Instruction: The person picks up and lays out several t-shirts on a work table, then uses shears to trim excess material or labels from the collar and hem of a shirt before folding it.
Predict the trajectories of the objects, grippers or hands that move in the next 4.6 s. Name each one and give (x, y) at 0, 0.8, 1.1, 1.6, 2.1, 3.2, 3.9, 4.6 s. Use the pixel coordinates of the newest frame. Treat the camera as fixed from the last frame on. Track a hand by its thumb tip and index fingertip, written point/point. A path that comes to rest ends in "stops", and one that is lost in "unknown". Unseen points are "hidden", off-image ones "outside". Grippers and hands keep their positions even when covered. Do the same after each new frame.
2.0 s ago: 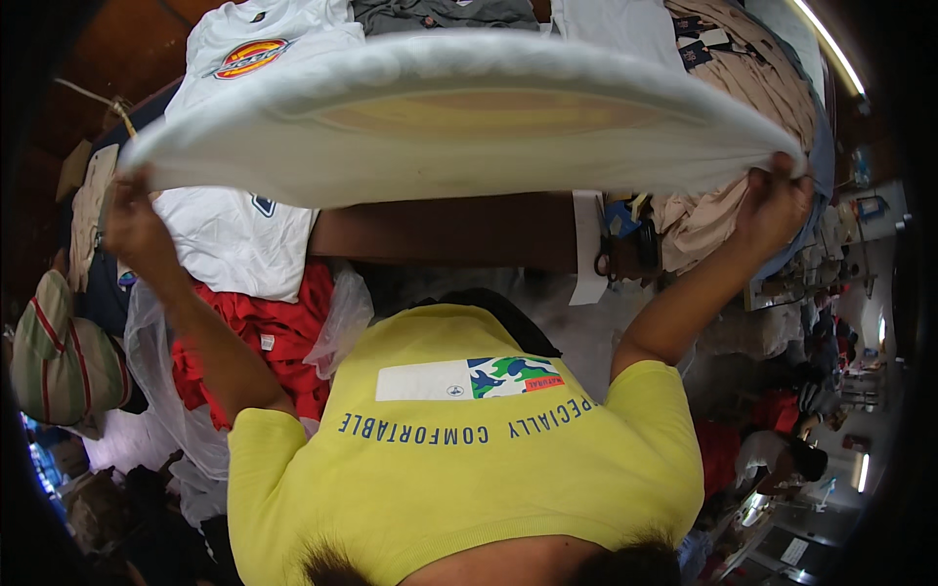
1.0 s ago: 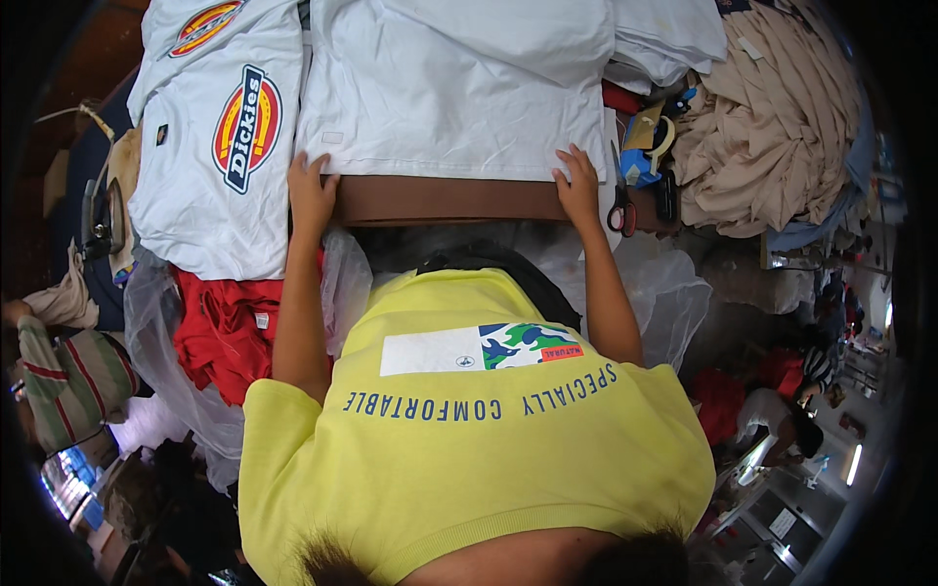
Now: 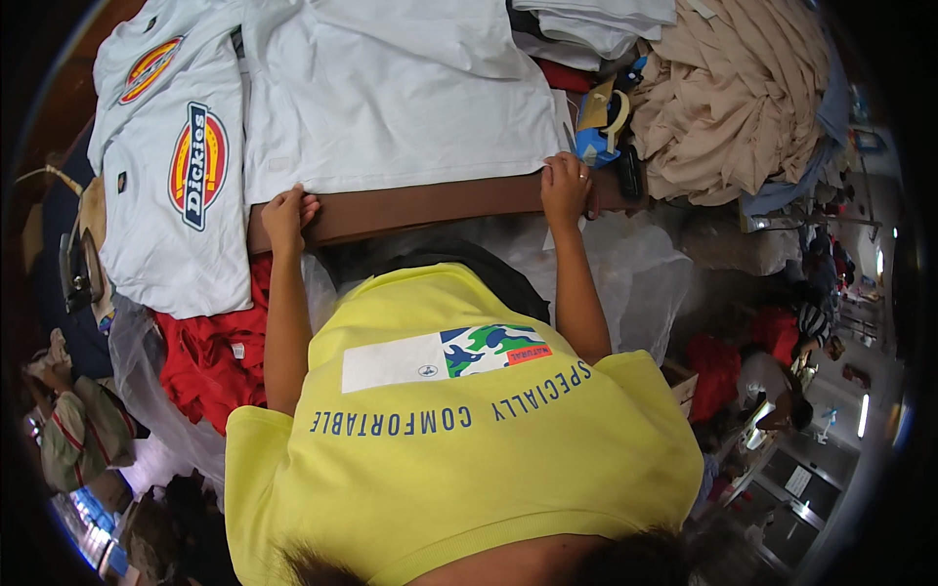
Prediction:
white t-shirt: (399, 88) (369, 101) (366, 101) (362, 95) (355, 87) (348, 84) (349, 83) (343, 78)
black-handled scissors: (579, 179) (582, 172) (578, 171) (392, 167) (339, 174) (345, 171) (332, 167) (314, 166)
left hand: (298, 183)/(302, 191) (284, 181)/(284, 181) (312, 183)/(311, 181) (319, 179)/(312, 169) (324, 182)/(317, 170) (312, 177)/(306, 166) (297, 175)/(292, 164) (293, 178)/(280, 163)
right hand: (549, 171)/(551, 161) (583, 190)/(596, 171) (580, 195)/(589, 170) (416, 197)/(415, 160) (379, 206)/(371, 161) (380, 198)/(374, 163) (367, 201)/(362, 155) (353, 198)/(347, 153)

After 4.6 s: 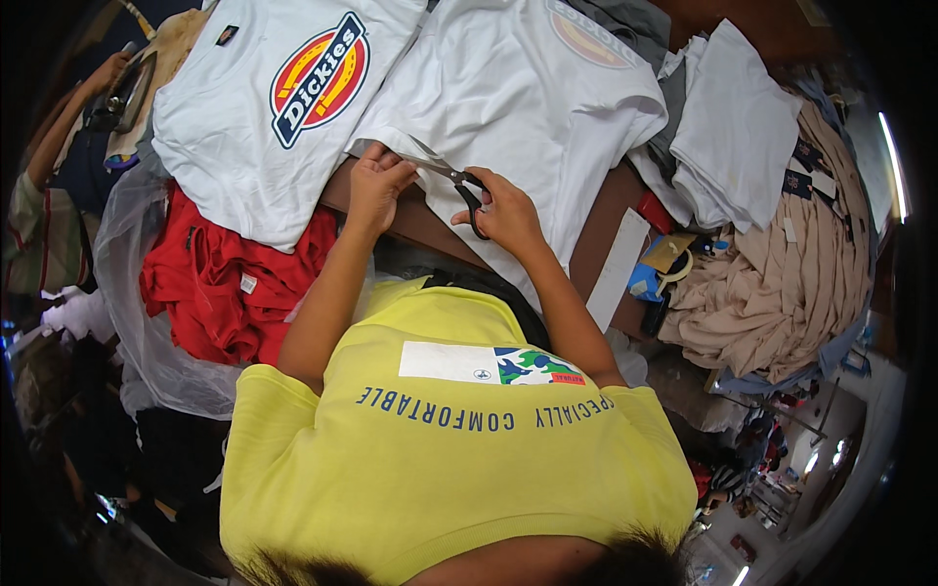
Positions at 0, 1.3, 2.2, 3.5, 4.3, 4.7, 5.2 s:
white t-shirt: (513, 108) (513, 109) (515, 109) (518, 133) (494, 119) (502, 121) (513, 118)
black-handled scissors: (454, 176) (439, 165) (437, 164) (582, 221) (496, 210) (535, 269) (521, 276)
left hand: (412, 162)/(404, 138) (402, 153)/(379, 121) (392, 149)/(380, 126) (385, 78)/(385, 95) (457, 221)/(445, 228) (480, 256)/(481, 241) (492, 249)/(489, 230)
right hand: (455, 218)/(472, 174) (445, 206)/(459, 167) (438, 202)/(452, 165) (563, 242)/(586, 231) (486, 227)/(502, 204) (519, 288)/(537, 263) (503, 311)/(529, 273)

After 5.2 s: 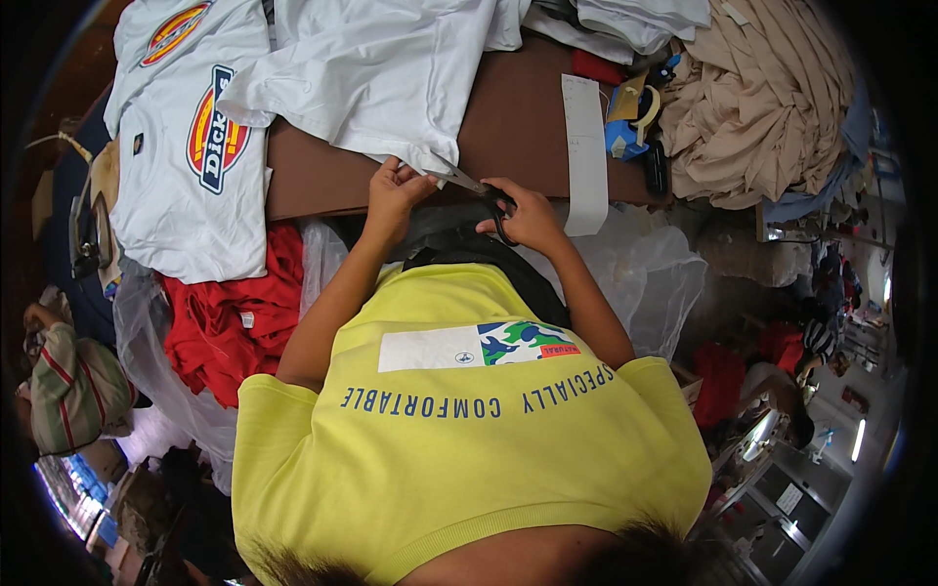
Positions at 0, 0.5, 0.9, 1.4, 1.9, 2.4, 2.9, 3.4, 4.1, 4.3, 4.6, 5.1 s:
black-handled scissors: (481, 190) (489, 192) (490, 189) (481, 181) (477, 181) (484, 189) (474, 181) (478, 182) (469, 177) (461, 171) (470, 176) (460, 170)
left hand: (431, 178)/(420, 163) (433, 179)/(422, 156) (433, 175)/(419, 153) (435, 176)/(434, 162) (436, 179)/(435, 170) (439, 175)/(436, 172) (435, 175)/(431, 161) (427, 167)/(416, 160) (427, 164)/(413, 151) (432, 167)/(416, 150) (422, 161)/(409, 144) (423, 162)/(406, 145)
right hand: (478, 232)/(490, 184) (484, 233)/(493, 183) (485, 231)/(494, 181) (482, 224)/(491, 173) (480, 225)/(488, 174) (485, 225)/(493, 184) (479, 228)/(490, 176) (482, 222)/(491, 178) (472, 219)/(483, 174) (466, 217)/(478, 169) (472, 214)/(484, 176) (465, 210)/(474, 168)

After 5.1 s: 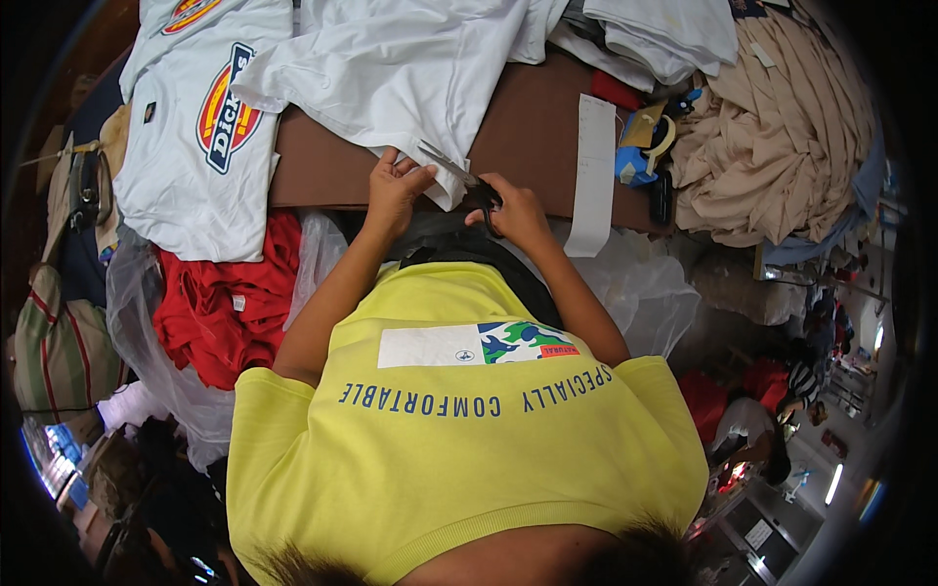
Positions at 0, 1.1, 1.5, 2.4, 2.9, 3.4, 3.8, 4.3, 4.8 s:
black-handled scissors: (467, 179) (457, 167) (460, 173) (442, 157) (442, 157) (442, 159) (424, 143) stops
left hand: (431, 167)/(417, 147) (417, 159)/(404, 136) (408, 153)/(393, 132) (403, 152)/(386, 123) (394, 147)/(380, 123) (389, 143)/(376, 122) (388, 140)/(374, 118) (381, 135)/(366, 114) (372, 133)/(358, 114)
right hand: (468, 219)/(481, 178) (460, 208)/(473, 164) (459, 209)/(472, 173) (447, 201)/(460, 153) (446, 199)/(459, 155) (444, 196)/(458, 157) (431, 187)/(445, 142) (428, 183)/(441, 138) (428, 181)/(438, 138)

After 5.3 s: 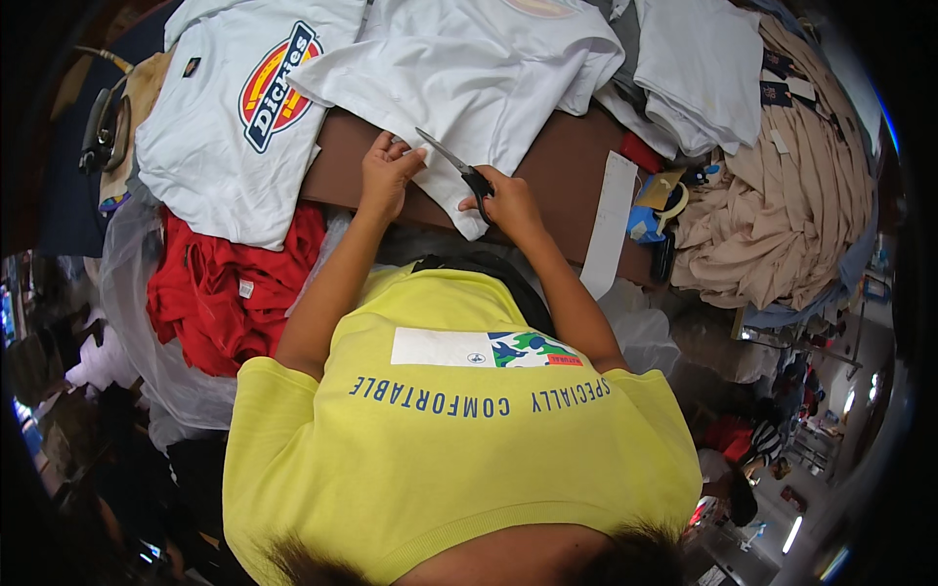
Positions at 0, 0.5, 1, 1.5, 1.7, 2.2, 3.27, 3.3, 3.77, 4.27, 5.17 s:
white t-shirt: (463, 79) (465, 80) (458, 86) (491, 102) (495, 100) (491, 101) (482, 107) (481, 108) (487, 107) (492, 104) (482, 108)
black-handled scissors: (463, 170) (451, 157) (477, 208) (640, 266) (664, 221) (638, 202) (615, 197) (621, 194) (639, 197) (649, 209) (568, 197)
left hand: (423, 152)/(411, 130) (425, 151)/(413, 129) (389, 138)/(384, 122) (351, 143)/(346, 119) (351, 128)/(337, 132) (359, 120)/(348, 121) (458, 217)/(470, 188) (464, 216)/(475, 185) (486, 231)/(502, 200) (484, 230)/(497, 195) (399, 203)/(388, 161)
right hand: (460, 203)/(477, 175) (447, 199)/(469, 162) (462, 231)/(484, 193) (619, 272)/(629, 243) (641, 235)/(655, 223) (618, 214)/(637, 204) (596, 209)/(614, 201) (600, 206)/(620, 199) (620, 208)/(635, 204) (619, 207)/(637, 200) (563, 216)/(575, 199)

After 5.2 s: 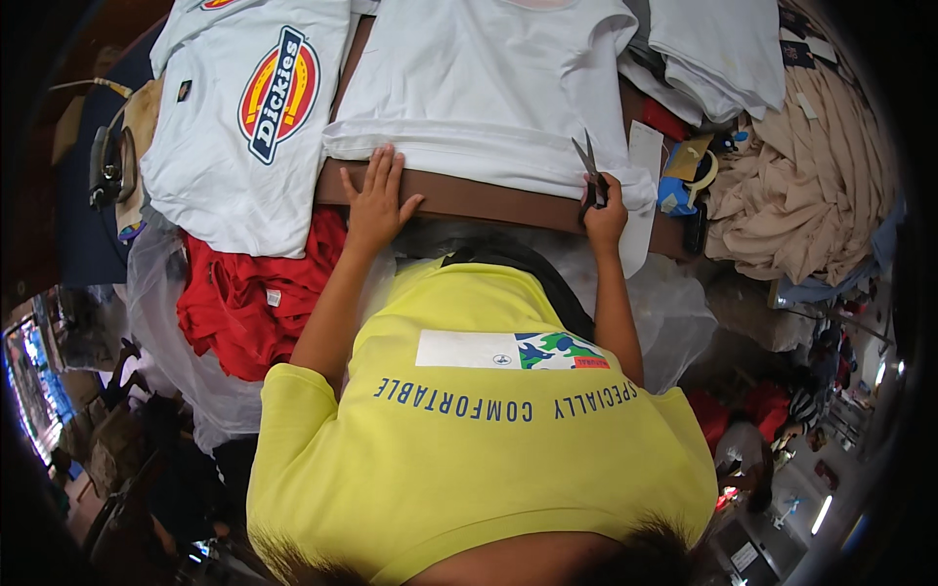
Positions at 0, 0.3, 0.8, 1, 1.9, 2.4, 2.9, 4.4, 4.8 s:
white t-shirt: (491, 88) (487, 88) (490, 81) (492, 77) (428, 80) (427, 79) (425, 83) (423, 78) (421, 75)
black-handled scissors: (592, 171) (603, 149) (538, 141) (551, 126) (509, 192) (502, 197) (502, 202) (484, 190) (474, 179)
left hand: (417, 195)/(399, 155) (420, 162)/(419, 141) (414, 158)/(409, 138) (401, 168)/(393, 154) (437, 184)/(438, 174) (455, 189)/(451, 170) (453, 185)/(450, 169) (429, 168)/(425, 150) (428, 167)/(423, 147)
right hand: (588, 192)/(599, 173) (589, 168)/(603, 153) (538, 169)/(551, 146) (565, 147)/(566, 127) (518, 220)/(518, 185) (509, 230)/(518, 192) (522, 232)/(514, 200) (505, 224)/(502, 188) (493, 214)/(492, 178)

